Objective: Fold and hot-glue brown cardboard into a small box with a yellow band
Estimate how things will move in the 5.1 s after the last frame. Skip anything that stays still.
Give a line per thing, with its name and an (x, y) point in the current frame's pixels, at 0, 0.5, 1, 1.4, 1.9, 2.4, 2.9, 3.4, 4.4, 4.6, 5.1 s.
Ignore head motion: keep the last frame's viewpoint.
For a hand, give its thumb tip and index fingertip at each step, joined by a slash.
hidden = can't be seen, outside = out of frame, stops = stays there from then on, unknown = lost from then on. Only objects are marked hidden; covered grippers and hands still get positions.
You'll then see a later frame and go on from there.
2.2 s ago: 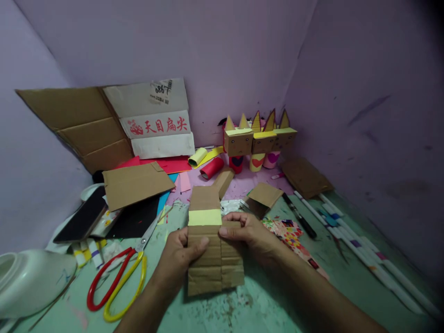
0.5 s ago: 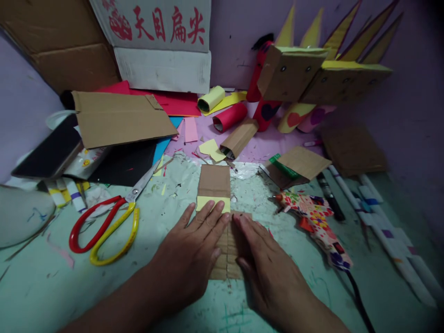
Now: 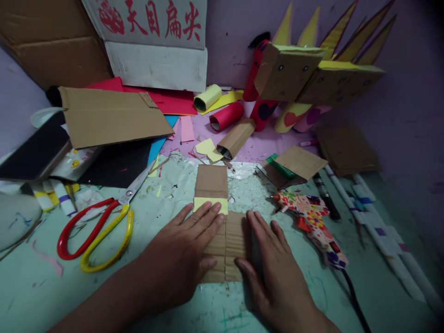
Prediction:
right hand: (244, 256)/(248, 217) (242, 256)/(236, 221) (244, 262)/(244, 227) (230, 256)/(238, 213) (226, 258)/(233, 214) (224, 257)/(234, 214) (232, 239)/(236, 212) (236, 224)/(234, 215) stops

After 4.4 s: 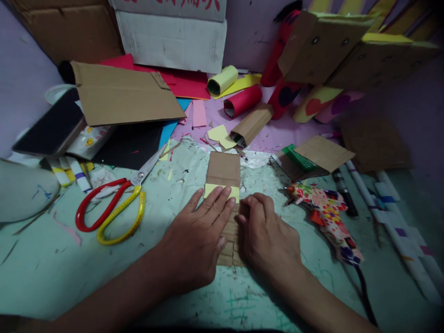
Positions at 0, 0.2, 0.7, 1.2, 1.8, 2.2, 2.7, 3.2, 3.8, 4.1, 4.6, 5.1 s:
cardboard piece with yellow band and green printed back: (226, 209) (226, 209) (225, 209) (226, 209) (226, 210) (227, 210) (227, 210) (228, 210) (228, 220) (231, 231) (88, 136) (249, 291)
right hand: (246, 213)/(243, 203) (245, 213)/(243, 203) (245, 215)/(243, 206) (244, 215)/(243, 207) (245, 216)/(244, 208) (248, 216)/(250, 201) (247, 247)/(228, 221) (257, 284)/(230, 269) (275, 239)/(271, 215) (303, 255)/(295, 223) (320, 255)/(288, 220) (283, 276)/(260, 220)

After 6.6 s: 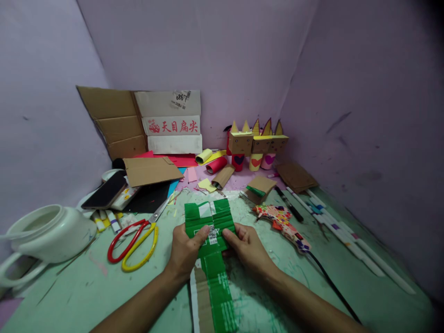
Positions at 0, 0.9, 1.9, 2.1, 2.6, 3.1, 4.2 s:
cardboard piece with yellow band and green printed back: (211, 259) (192, 239) (211, 199) (213, 198) (208, 227) (215, 228) (209, 244)
creased brown cardboard strip: (261, 187) (261, 187) (197, 239) (199, 241) (190, 245) (196, 244) hidden
left hand: (214, 226)/(210, 227) (190, 211)/(190, 205) (192, 211)/(202, 212) (187, 207)/(201, 209) (194, 210)/(199, 207) (198, 210)/(200, 208) unknown
right hand: (219, 229)/(221, 239) (257, 194)/(265, 173) (192, 225)/(202, 197) (198, 221)/(204, 196) (203, 227)/(198, 204) (213, 239)/(202, 227) (215, 223)/(214, 225)

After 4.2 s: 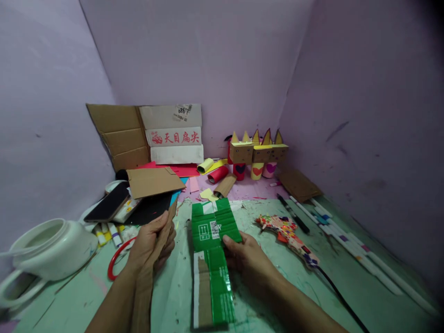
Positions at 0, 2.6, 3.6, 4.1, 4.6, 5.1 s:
cardboard piece with yellow band and green printed back: (213, 259) (222, 242) (216, 233) (218, 228) (212, 224) (212, 221)
creased brown cardboard strip: hidden (195, 262) (206, 276) (205, 271) (202, 263) (197, 258)
right hand: (219, 236)/(218, 238) (211, 271)/(204, 267) (205, 273)/(209, 283) (215, 262)/(205, 269) (211, 278)/(206, 280) (207, 283)/(204, 284)

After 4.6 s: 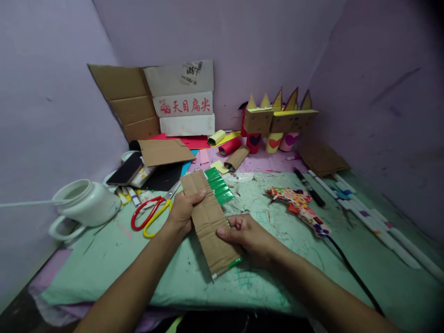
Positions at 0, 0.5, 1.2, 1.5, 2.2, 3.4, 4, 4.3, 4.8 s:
cardboard piece with yellow band and green printed back: (221, 190) (220, 187) (229, 194) (223, 200) (190, 172) (211, 185) (204, 191) stops
creased brown cardboard strip: (210, 222) (205, 217) (220, 230) (241, 238) (222, 179) (220, 222) (213, 227) stops
left hand: (211, 191)/(207, 187) (210, 191)/(205, 184) (210, 193)/(206, 186) (205, 208)/(206, 207) (200, 187)/(196, 190) (215, 202)/(228, 178) (214, 190)/(227, 186) (211, 197)/(227, 186) (219, 204)/(230, 190)
right hand: (217, 233)/(213, 235) (213, 237)/(211, 238) (221, 214)/(223, 218) (235, 225)/(248, 225) (250, 188)/(250, 181) (218, 239)/(203, 233) (214, 251)/(203, 243) (211, 249)/(204, 246) (208, 247)/(199, 242)

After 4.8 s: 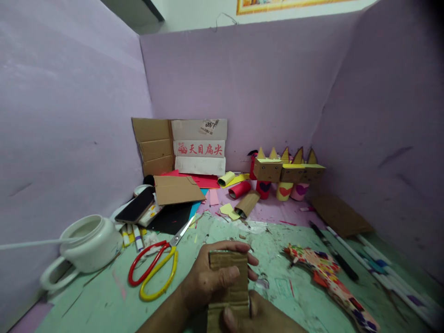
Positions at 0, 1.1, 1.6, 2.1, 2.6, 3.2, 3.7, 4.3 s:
cardboard piece with yellow band and green printed back: (221, 251) (232, 234) (230, 235) (233, 237) (229, 239) (232, 239) (250, 226) (257, 222)
creased brown cardboard strip: (228, 303) (264, 247) (262, 247) (265, 251) (263, 251) (262, 253) (276, 247) (279, 246)
scissors with red and yellow handles: (168, 248) (168, 248) (168, 248) (168, 248) (168, 248) (168, 248) (168, 248) (176, 252)
left hand: (240, 273)/(249, 252) (233, 253)/(233, 272) (249, 271)/(243, 277) (250, 269)/(247, 269) (244, 265)/(240, 261) (240, 256)/(236, 259) (171, 249)/(169, 244) (167, 257)/(172, 250)
right hand: outside/(210, 322) (253, 251)/(258, 243) (249, 253)/(257, 248) (258, 240)/(260, 241) (256, 242)/(255, 238) (258, 239)/(257, 235) (272, 237)/(273, 237) (279, 242)/(279, 233)

